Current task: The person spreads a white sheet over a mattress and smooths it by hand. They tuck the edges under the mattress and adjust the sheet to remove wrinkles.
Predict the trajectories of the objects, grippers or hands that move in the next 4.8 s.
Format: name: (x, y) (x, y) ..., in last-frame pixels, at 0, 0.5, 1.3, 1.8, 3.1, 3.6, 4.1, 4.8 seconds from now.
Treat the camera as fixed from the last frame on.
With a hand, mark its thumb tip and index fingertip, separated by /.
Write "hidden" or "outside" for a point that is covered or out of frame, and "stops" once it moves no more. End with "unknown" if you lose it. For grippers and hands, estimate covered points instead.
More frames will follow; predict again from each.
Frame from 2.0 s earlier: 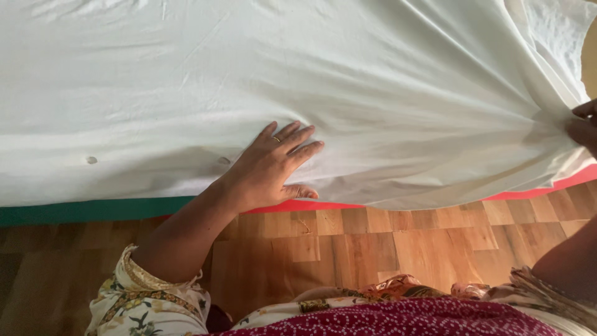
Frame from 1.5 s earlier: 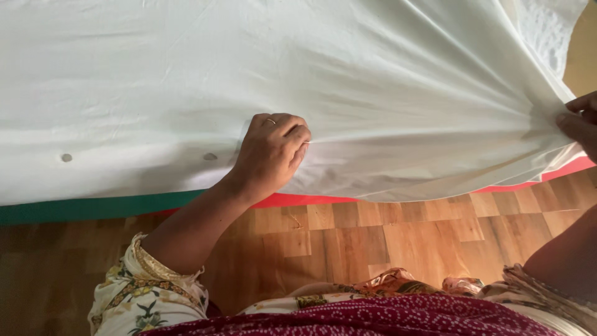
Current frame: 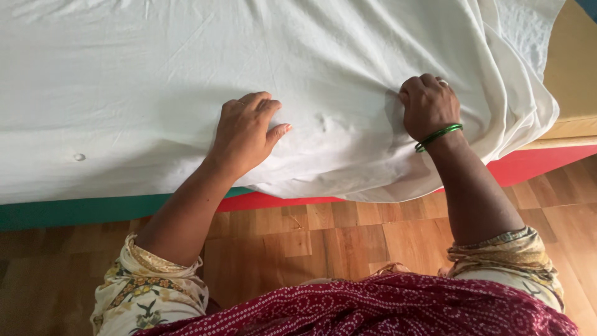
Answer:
white bed sheet: (285, 89) (285, 89) (264, 84) (258, 86) (283, 88) (293, 90) (286, 92) (282, 91)
left hand: (288, 128)/(277, 106) (288, 136)/(279, 113) (310, 138)/(303, 110) (319, 143)/(314, 115) (302, 145)/(297, 119) (284, 126)/(277, 123) (294, 137)/(298, 136) (309, 165)/(310, 151)
right hand: (405, 94)/(406, 93) (419, 104)/(419, 102) (494, 61)/(499, 55) (503, 74)/(508, 70) (479, 95)/(482, 86) (483, 92)/(485, 85) (439, 96)/(444, 84) (405, 110)/(409, 94)

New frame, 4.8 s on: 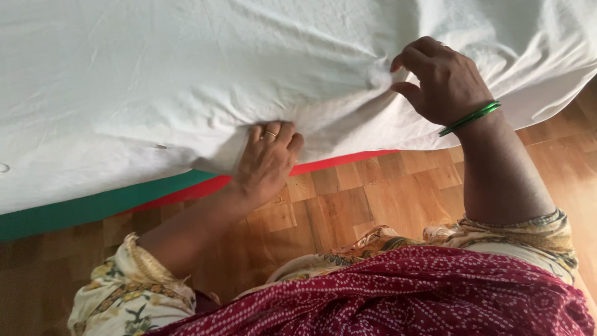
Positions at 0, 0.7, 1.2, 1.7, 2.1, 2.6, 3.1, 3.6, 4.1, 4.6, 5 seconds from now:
white bed sheet: (257, 75) (259, 70) (258, 64) (219, 49) (258, 76) (260, 78) (260, 73) (256, 72) (240, 81) (254, 85) (253, 84)
left hand: (294, 155)/(294, 139) (295, 114)/(289, 107) (301, 131)/(303, 129) (313, 77)/(301, 61) (305, 212)/(314, 185) (250, 162)/(259, 158) (272, 163)/(268, 140) (297, 170)/(288, 151) (330, 150)/(328, 100) (323, 166)/(322, 119) (322, 171)/(325, 114)
right hand: (393, 87)/(396, 68) (382, 112)/(383, 82) (450, 23)/(438, 19) (456, 3)/(450, 3) (436, 101)/(426, 99) (424, 132)/(418, 130) (406, 127)/(400, 124) (396, 120)/(389, 110) (512, 56)/(537, 44) (578, 38)/(577, 26) (514, 47)/(545, 16)

